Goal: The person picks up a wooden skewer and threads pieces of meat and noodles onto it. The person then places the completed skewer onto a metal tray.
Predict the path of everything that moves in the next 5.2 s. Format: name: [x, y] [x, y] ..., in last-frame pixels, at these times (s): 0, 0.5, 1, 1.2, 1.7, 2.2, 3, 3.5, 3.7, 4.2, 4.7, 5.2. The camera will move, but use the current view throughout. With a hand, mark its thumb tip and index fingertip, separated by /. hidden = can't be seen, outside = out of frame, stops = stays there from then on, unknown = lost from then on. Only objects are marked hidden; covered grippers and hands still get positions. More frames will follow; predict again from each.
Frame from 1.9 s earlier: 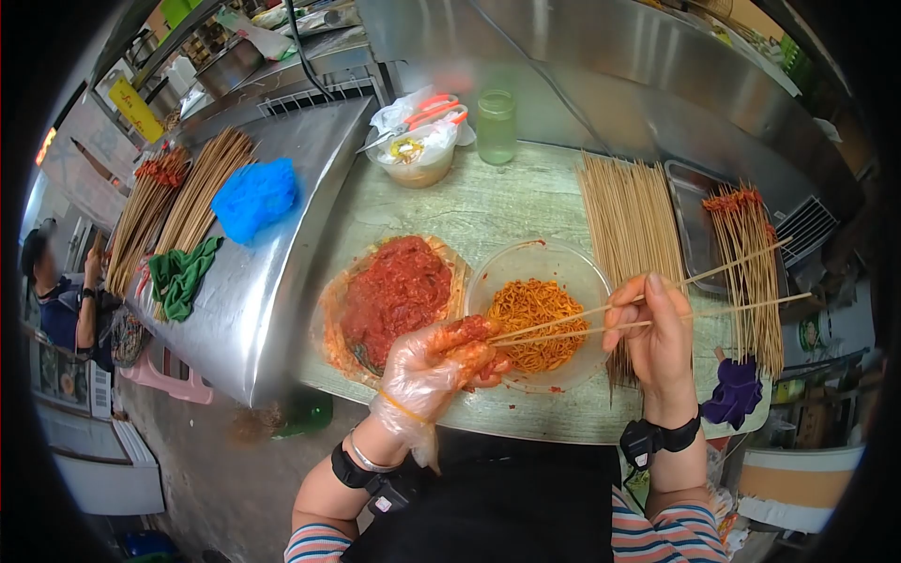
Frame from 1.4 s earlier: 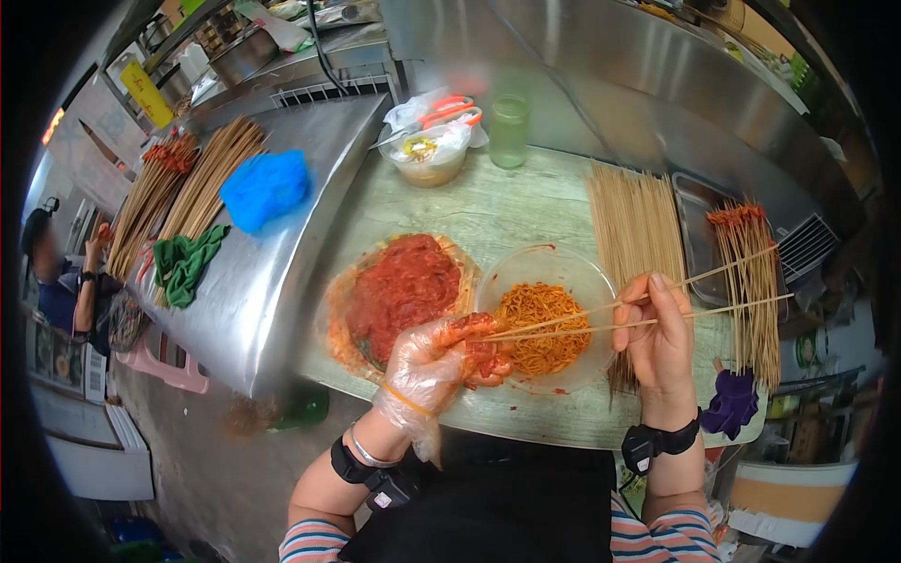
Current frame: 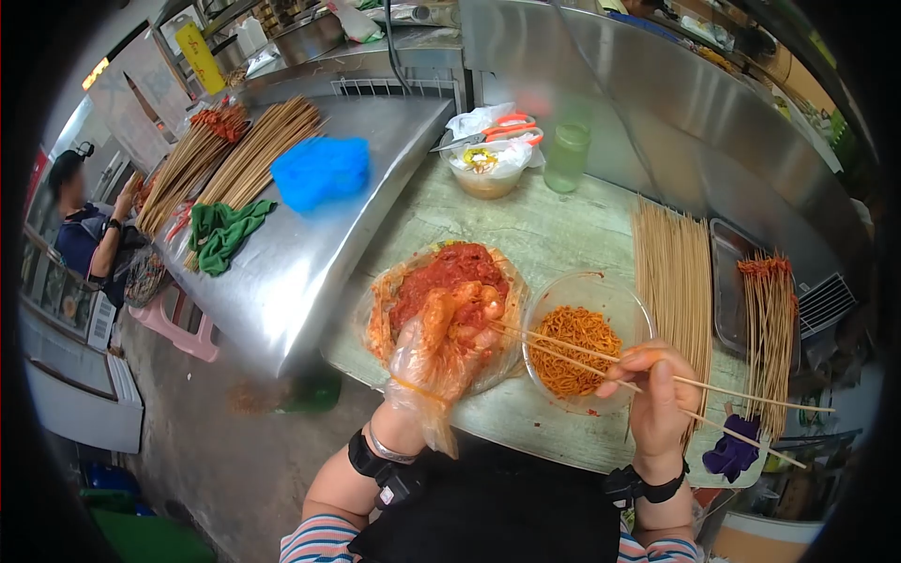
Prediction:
pair of wooden skewers: [650, 381] [613, 404] [581, 423] [550, 431] [639, 385] [776, 330] hidden hidden hidden hidden hidden hidden
pair of wooden skewers: hidden hidden hidden hidden hidden hidden [702, 317] [734, 297] [673, 313] [698, 339] [651, 371] [653, 371]
slice of marinated red meat: [479, 315] [465, 306] [457, 304] [452, 304] [517, 303] [781, 269] hidden hidden hidden hidden hidden hidden
left hand: [441, 303]/[466, 287] [441, 301]/[453, 281] [437, 306]/[442, 282] [436, 304]/[438, 278] [411, 284]/[404, 257] [433, 305]/[417, 272] [435, 305]/[426, 282] [428, 307]/[417, 282] [432, 303]/[425, 280] [435, 303]/[430, 280] [398, 303]/[397, 293] [419, 310]/[408, 311]
right hand: [666, 363]/[629, 366] [620, 397]/[589, 393] [551, 410]/[543, 397] [522, 412]/[517, 396] [622, 381]/[610, 365] [786, 327]/[781, 317] [697, 313]/[698, 323] [751, 284]/[740, 287] [656, 313]/[652, 311] [698, 319]/[679, 323] [632, 338]/[615, 349] [630, 340]/[614, 351]

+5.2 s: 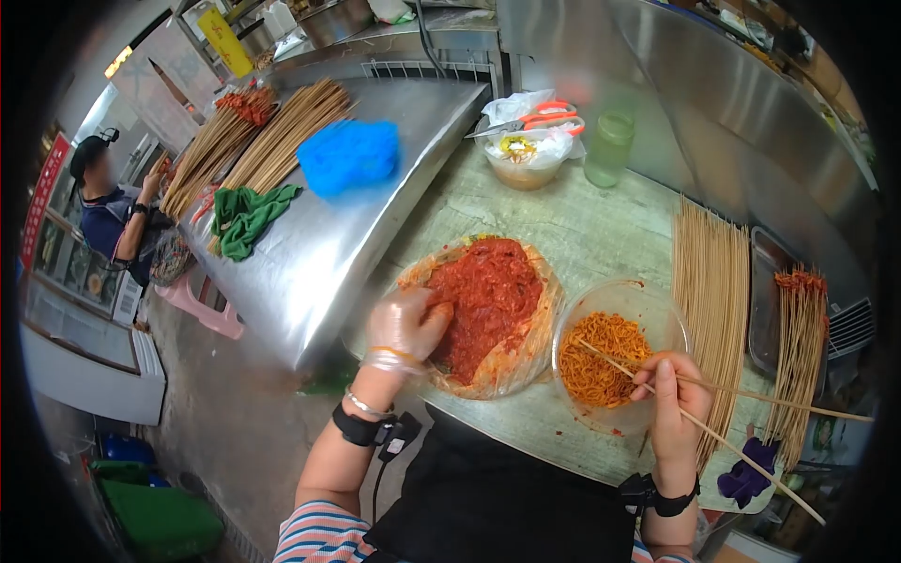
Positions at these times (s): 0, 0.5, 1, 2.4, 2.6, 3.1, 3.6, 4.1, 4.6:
pair of wooden skewers: [684, 397] [689, 400] [745, 388] [742, 400] [712, 416] [695, 408] [726, 401] [712, 376] [702, 399]
slice of marinated red meat: [438, 311] [450, 327] [478, 313] [542, 350] [539, 373] [526, 360] [530, 368] [551, 364] [541, 363]
pinch of orange noodles: hidden hidden hidden [595, 329] [549, 357] [546, 347] [557, 355] [541, 366] [539, 353]
left hand: [446, 309]/[434, 308] [447, 314]/[459, 305] [476, 319]/[479, 298] [520, 328]/[545, 327] [522, 349]/[544, 336] [532, 362]/[538, 333] [526, 358]/[536, 339] [545, 360]/[559, 336] [540, 351]/[557, 331]
right hand: [665, 362]/[647, 371] [663, 363]/[646, 371] [721, 350]/[697, 350] [763, 367]/[722, 369] [721, 383]/[679, 389] [703, 379]/[659, 383] [730, 373]/[687, 372] [728, 345]/[693, 356] [727, 375]/[682, 378]

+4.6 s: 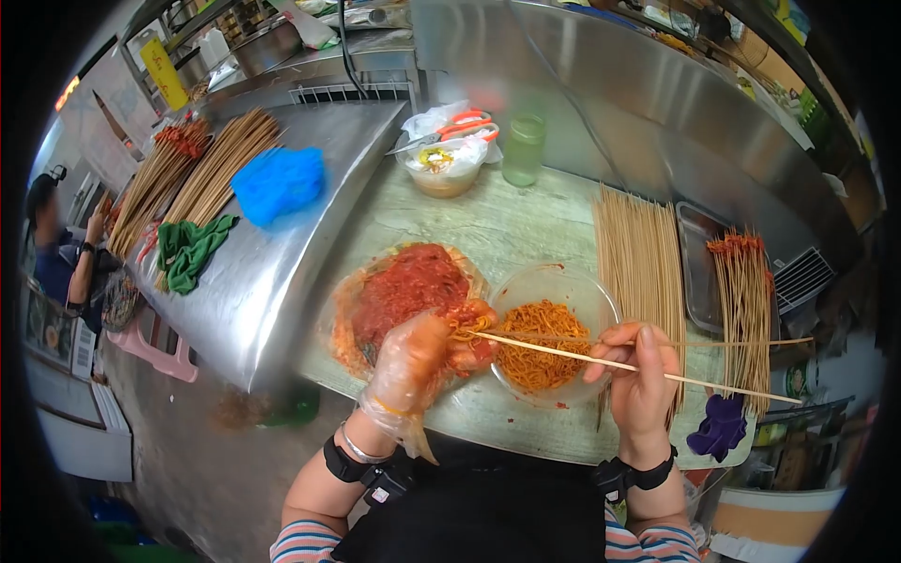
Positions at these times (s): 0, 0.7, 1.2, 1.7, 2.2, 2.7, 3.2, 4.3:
pair of wooden skewers: [633, 356] [650, 332] [652, 329] [653, 334] [644, 322] [622, 372] [594, 385] [509, 410]
slice of marinated red meat: [469, 345] [476, 351] [478, 345] [477, 341] [476, 348] [447, 321] [434, 310] [425, 316]
left hand: [465, 333]/[479, 315] [481, 359]/[492, 338] [477, 359]/[491, 326] [478, 346]/[488, 327] [466, 338]/[486, 328] [429, 308]/[441, 291] [420, 309]/[431, 288] [414, 321]/[422, 311]
right hand: [654, 329]/[610, 340] [672, 300]/[636, 316] [662, 293]/[628, 319] [655, 300]/[618, 320] [646, 288]/[614, 312] [634, 348]/[596, 351] [589, 369]/[560, 366] [470, 374]/[460, 358]

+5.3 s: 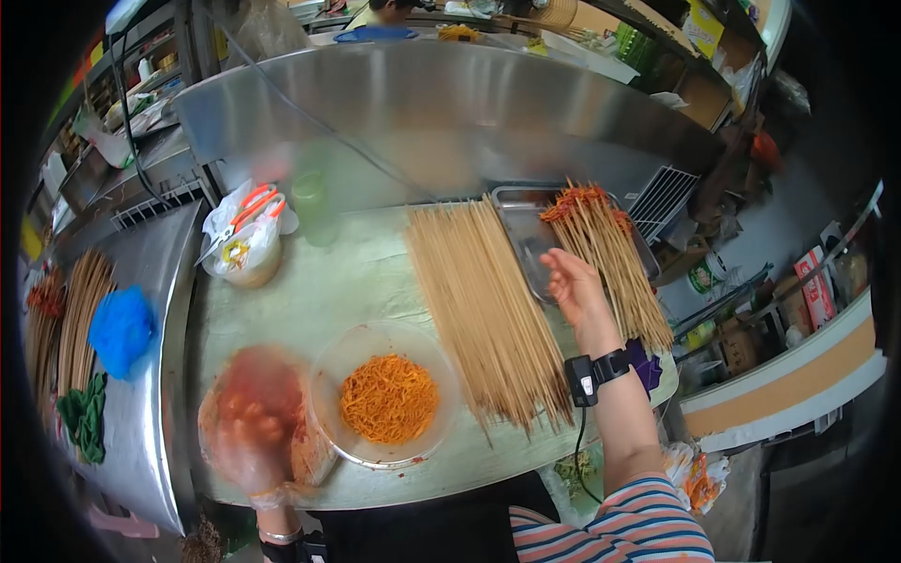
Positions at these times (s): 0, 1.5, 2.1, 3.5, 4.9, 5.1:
pair of wooden skewers: hidden [519, 288] [450, 402] [472, 396] [492, 351] [488, 357]
slice of marinated red meat: hidden hidden hidden [244, 430] [283, 433] [285, 433]
left hand: [234, 423]/[237, 400] [241, 423]/[242, 405] [220, 437]/[213, 427] [240, 424]/[234, 404] [269, 427]/[266, 417] [267, 427]/[266, 416]
right hand: [564, 253]/[552, 251] [537, 258]/[525, 261] [405, 392]/[401, 411] [411, 395]/[406, 414] [483, 319]/[449, 342] [439, 348]/[427, 370]

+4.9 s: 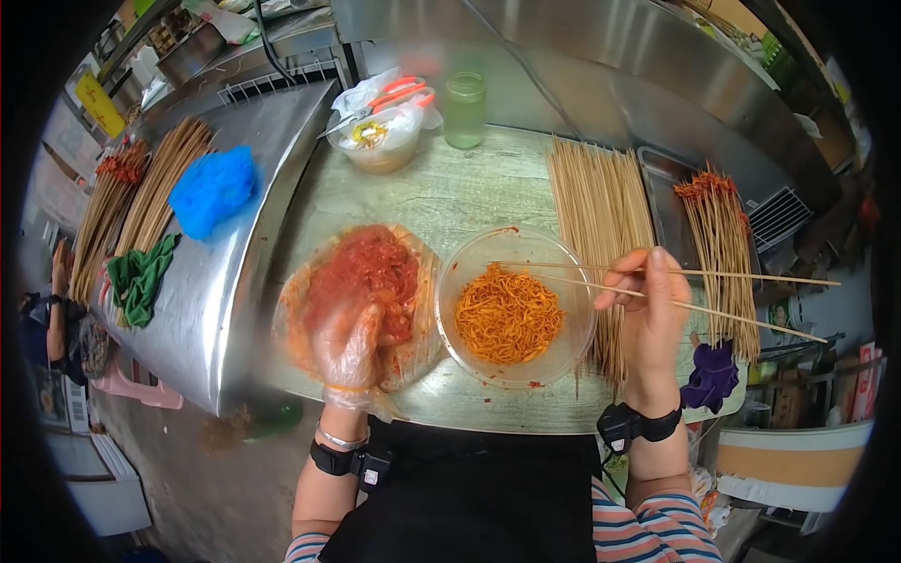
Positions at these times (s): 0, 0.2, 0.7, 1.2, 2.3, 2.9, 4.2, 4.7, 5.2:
pair of wooden skewers: [662, 287] [654, 293] [652, 289] [674, 282] [682, 270] [668, 272] [639, 316] [635, 299] [652, 295]
slice of marinated red meat: [387, 324] [389, 324] [389, 325] [386, 324] [387, 325] [380, 323] [436, 344] [449, 339] [466, 328]
pinch of orange noodles: hidden hidden hidden hidden [525, 295] [507, 267] [431, 338] [432, 330] [449, 332]
left hand: [373, 314]/[371, 303] [371, 313]/[372, 302] [371, 313]/[370, 302] [368, 313]/[370, 302] [371, 313]/[372, 299] [354, 306]/[365, 294] [453, 350]/[450, 312] [449, 340]/[455, 315] [471, 340]/[475, 302]
right hand: [663, 252]/[622, 266] [611, 269]/[585, 290] [612, 261]/[581, 280] [642, 250]/[611, 268] [603, 256]/[586, 279] [673, 246]/[645, 258] [664, 284]/[622, 300] [673, 264]/[640, 284] [670, 258]/[638, 280]

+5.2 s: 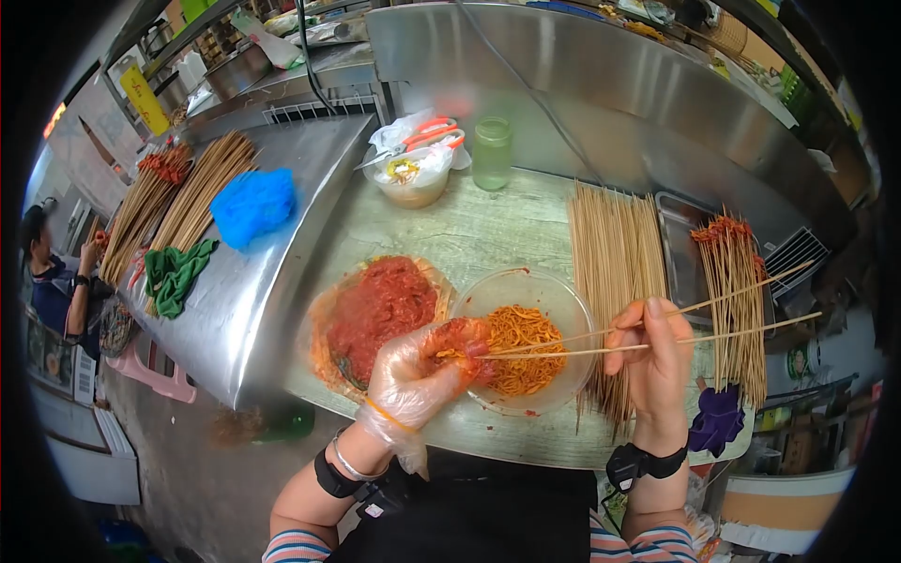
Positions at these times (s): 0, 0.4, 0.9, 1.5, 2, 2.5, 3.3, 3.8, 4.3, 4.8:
pair of wooden skewers: [641, 335] [648, 336] [607, 376] [538, 417] [499, 424] [489, 432] [733, 312] hidden hidden hidden
slice of marinated red meat: [469, 353] [471, 354] [431, 328] [401, 312] [384, 308] [390, 316] [679, 189] hidden hidden hidden
pinch of orange noodles: [453, 356] [457, 351] [433, 314] [397, 301] hidden hidden hidden hidden hidden hidden
left hand: [472, 364]/[480, 332] [473, 360]/[481, 336] [406, 317]/[423, 303] [378, 317]/[396, 296] [369, 320]/[385, 297] [381, 323]/[384, 299] [339, 321]/[320, 298] [346, 331]/[340, 304] [349, 338]/[345, 312] [350, 336]/[346, 312]
right hand: [659, 300]/[628, 321] [660, 302]/[622, 321] [649, 349]/[602, 362] [534, 425]/[516, 408] [480, 417]/[470, 404] [445, 402]/[440, 390] [746, 317]/[736, 305] [737, 274]/[729, 269] [635, 292]/[643, 301] [670, 257]/[665, 262]

